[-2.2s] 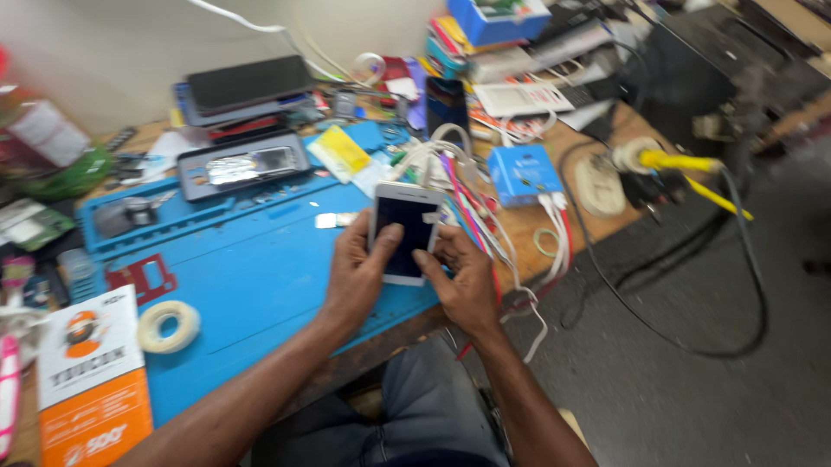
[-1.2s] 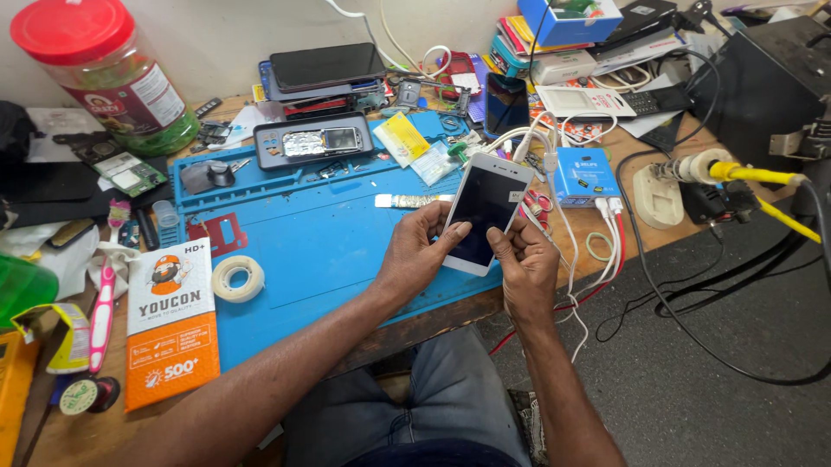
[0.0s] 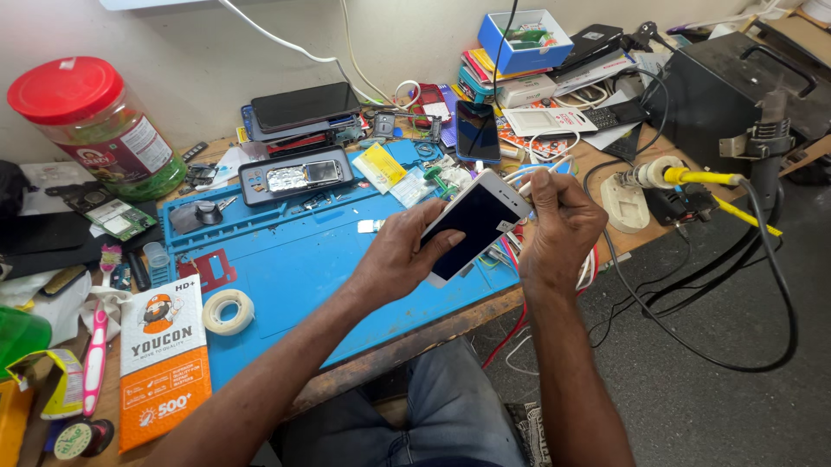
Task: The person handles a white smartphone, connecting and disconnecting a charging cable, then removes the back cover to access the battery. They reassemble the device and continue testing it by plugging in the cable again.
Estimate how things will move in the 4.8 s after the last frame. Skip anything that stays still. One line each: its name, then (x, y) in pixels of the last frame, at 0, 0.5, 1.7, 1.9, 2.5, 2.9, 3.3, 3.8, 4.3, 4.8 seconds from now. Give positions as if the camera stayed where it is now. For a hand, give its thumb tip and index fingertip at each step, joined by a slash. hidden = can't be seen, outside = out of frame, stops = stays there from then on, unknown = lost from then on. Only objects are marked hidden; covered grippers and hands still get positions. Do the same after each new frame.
white smartphone: (473, 227) (379, 202) (362, 210) (355, 214) (369, 218) (373, 214) (395, 253) (391, 227) (392, 223) (385, 224)
rose-gold phone back cover: hidden hidden (365, 209) (358, 213) (369, 218) (373, 214) (397, 254) hidden hidden hidden
white charging cable: (545, 175) (493, 221) (462, 232) stops
left hand: (461, 237)/(452, 228) (353, 180)/(393, 196) (343, 193)/(381, 211) (328, 196)/(393, 201) (338, 201)/(390, 181) (347, 200)/(370, 187) (383, 240)/(420, 206) (404, 253)/(384, 168) (411, 249)/(378, 162) (401, 239)/(369, 166)
right hand: (542, 177)/(530, 190) (481, 242)/(492, 248) (363, 278)/(365, 248) (358, 286)/(364, 252) (390, 262)/(393, 233) (399, 267)/(403, 236) (453, 218)/(432, 208) (431, 198)/(423, 180) (433, 199)/(426, 178) (413, 207)/(405, 172)

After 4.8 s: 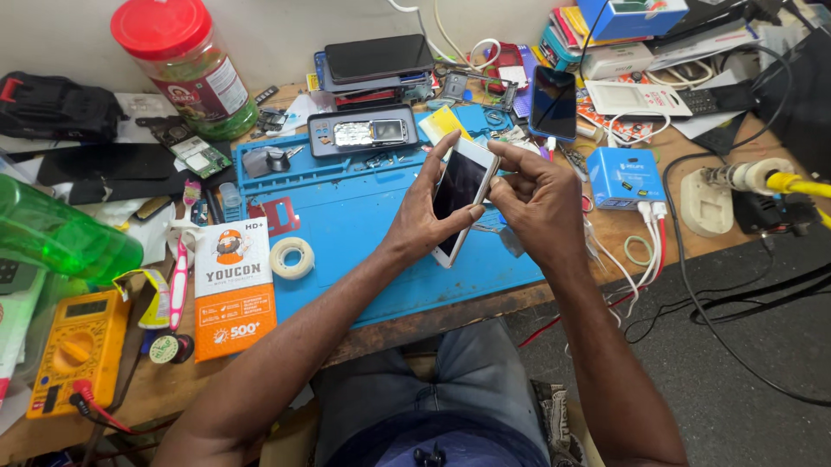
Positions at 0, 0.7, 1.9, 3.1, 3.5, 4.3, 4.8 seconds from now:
white smartphone: (462, 197) (440, 186) (435, 188) (410, 185) (424, 191) (421, 185) (416, 196)
rose-gold phone back cover: hidden hidden (428, 189) (410, 184) (423, 192) (422, 186) (418, 196)
left hand: (478, 214)/(453, 133) (459, 189)/(420, 127) (431, 177)/(418, 136) (382, 163)/(416, 134) (411, 157)/(408, 136) (406, 157)/(404, 132) (405, 161)/(431, 142)
right hand: (495, 183)/(492, 144) (454, 239)/(457, 192) (450, 234)/(459, 183) (417, 242)/(439, 198) (438, 248)/(432, 210) (449, 249)/(449, 198) (427, 210)/(441, 163)

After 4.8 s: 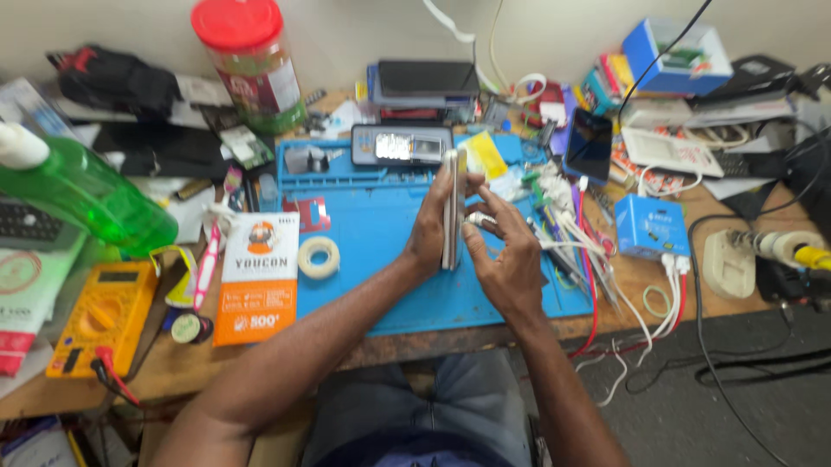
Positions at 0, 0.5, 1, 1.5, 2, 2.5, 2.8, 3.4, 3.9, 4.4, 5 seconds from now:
rose-gold phone back cover: (458, 210) (466, 217) (468, 214) (481, 210) (489, 206) (486, 220) stops
black and silver phone battery: hidden hidden hidden (449, 191) (444, 193) (443, 189) (443, 198) (438, 199) (439, 204) (543, 209) outside
left hand: (446, 175)/(471, 161) (454, 187)/(471, 159) (451, 178)/(474, 166) (440, 162)/(466, 173) (433, 158)/(461, 169) (418, 153)/(458, 155) (420, 156)/(462, 161) (419, 155)/(455, 160) (413, 155)/(451, 162) (445, 164)/(443, 164) (446, 161)/(437, 170)
right hand: (463, 225)/(482, 182) (473, 165)/(475, 151) (469, 160)/(473, 150) (498, 153)/(485, 147) (515, 151)/(500, 138) (478, 197)/(467, 169) (464, 181)/(447, 138) (462, 179)/(435, 133) (454, 189)/(429, 151) (541, 218)/(569, 204) outside

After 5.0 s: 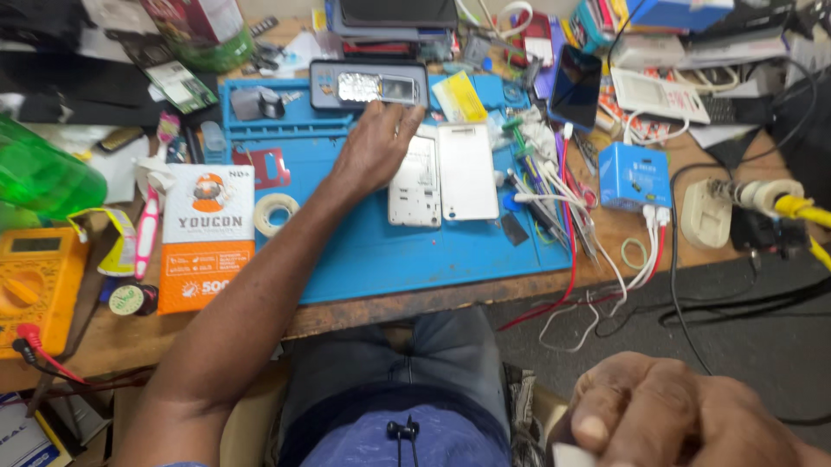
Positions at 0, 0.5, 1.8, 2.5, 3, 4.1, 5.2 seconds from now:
white smartphone: (414, 176) (415, 181) (419, 181) (419, 183) (417, 181) (419, 181) (431, 160)
rose-gold phone back cover: (467, 173) (467, 173) (467, 173) (467, 173) (463, 182) (448, 177) (435, 163)
black and silver phone battery: (578, 457) (641, 274) (414, 165) (419, 170) (417, 169) (419, 169) hidden
left hand: (420, 114)/(411, 124) (407, 106)/(407, 135) (401, 126)/(409, 118) (406, 136)/(406, 127) (407, 139)/(405, 126) (407, 137)/(406, 125) (410, 117)/(413, 96)
right hand: (688, 459)/outside (694, 283)/(634, 229) (420, 166)/(412, 136) (430, 202)/(427, 114) (478, 195)/(506, 151) (476, 189)/(488, 144) (447, 217)/(491, 173)

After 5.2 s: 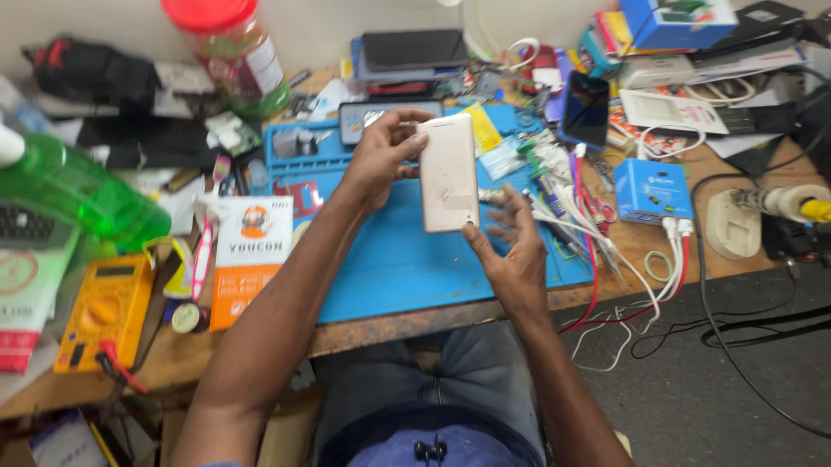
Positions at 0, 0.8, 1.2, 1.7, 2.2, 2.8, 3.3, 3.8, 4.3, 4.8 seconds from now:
white smartphone: (448, 174) (428, 235) (428, 238) (430, 240) (410, 230) (416, 232) (416, 236) (417, 228) (417, 229) (417, 240)
rose-gold phone back cover: (449, 174) (428, 238) (428, 240) (430, 242) (409, 233) (416, 234) (416, 238) (418, 233) (418, 228) (422, 238)
white charging cable: (602, 244) (602, 244) (602, 244) (602, 244) (567, 220) (589, 236) stops
small metal pry blade: hidden hidden hidden hidden (494, 225) (493, 226) (499, 214) (461, 187) (457, 169) (439, 180)
left hand: (427, 136)/(430, 117) (382, 237)/(388, 215) (388, 240)/(393, 217) (419, 250)/(423, 227) (401, 240)/(402, 222) (405, 242)/(403, 221) (408, 245)/(406, 225) (395, 238)/(398, 219) (399, 244)/(406, 220) (411, 245)/(406, 207)
right hand: (463, 226)/(504, 184) (468, 249)/(470, 229) (465, 253)/(467, 229) (464, 256)/(469, 229) (563, 221)/(569, 200) (512, 236)/(499, 221) (507, 232)/(494, 219) (459, 235)/(456, 190) (406, 247)/(449, 176) (412, 267)/(440, 181)

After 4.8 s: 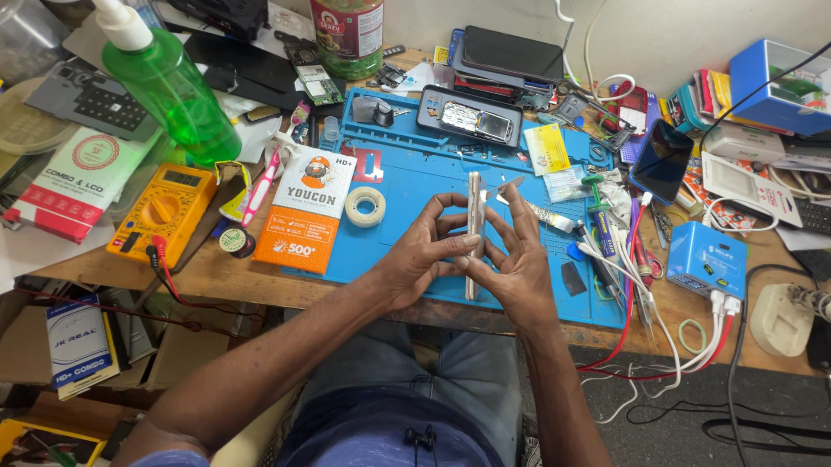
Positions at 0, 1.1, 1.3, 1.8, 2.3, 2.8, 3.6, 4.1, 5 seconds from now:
white smartphone: (473, 236) (472, 237) (470, 235) (468, 238) (470, 238) (474, 238) (461, 228) stops
rose-gold phone back cover: (478, 236) (479, 236) (477, 235) (475, 237) (476, 238) (491, 239) (495, 232) (499, 230) (508, 233)
small metal pry blade: (512, 185) (499, 192) (498, 191) (494, 191) (490, 200) (501, 201) (517, 200) (527, 198) (547, 180)
left hand: (470, 239)/(469, 204) (474, 249)/(469, 171) (472, 250)/(466, 171) (471, 252)/(465, 175) (473, 253)/(468, 175) (483, 249)/(475, 176) (486, 236)/(469, 162) (488, 173)/(474, 163) (494, 170)/(487, 185)
right hand: (462, 260)/(509, 188) (466, 275)/(498, 201) (464, 275)/(496, 200) (464, 279)/(496, 203) (469, 278)/(493, 209) (475, 272)/(505, 207) (474, 262)/(520, 205) (478, 259)/(530, 201) (530, 230)/(555, 191)

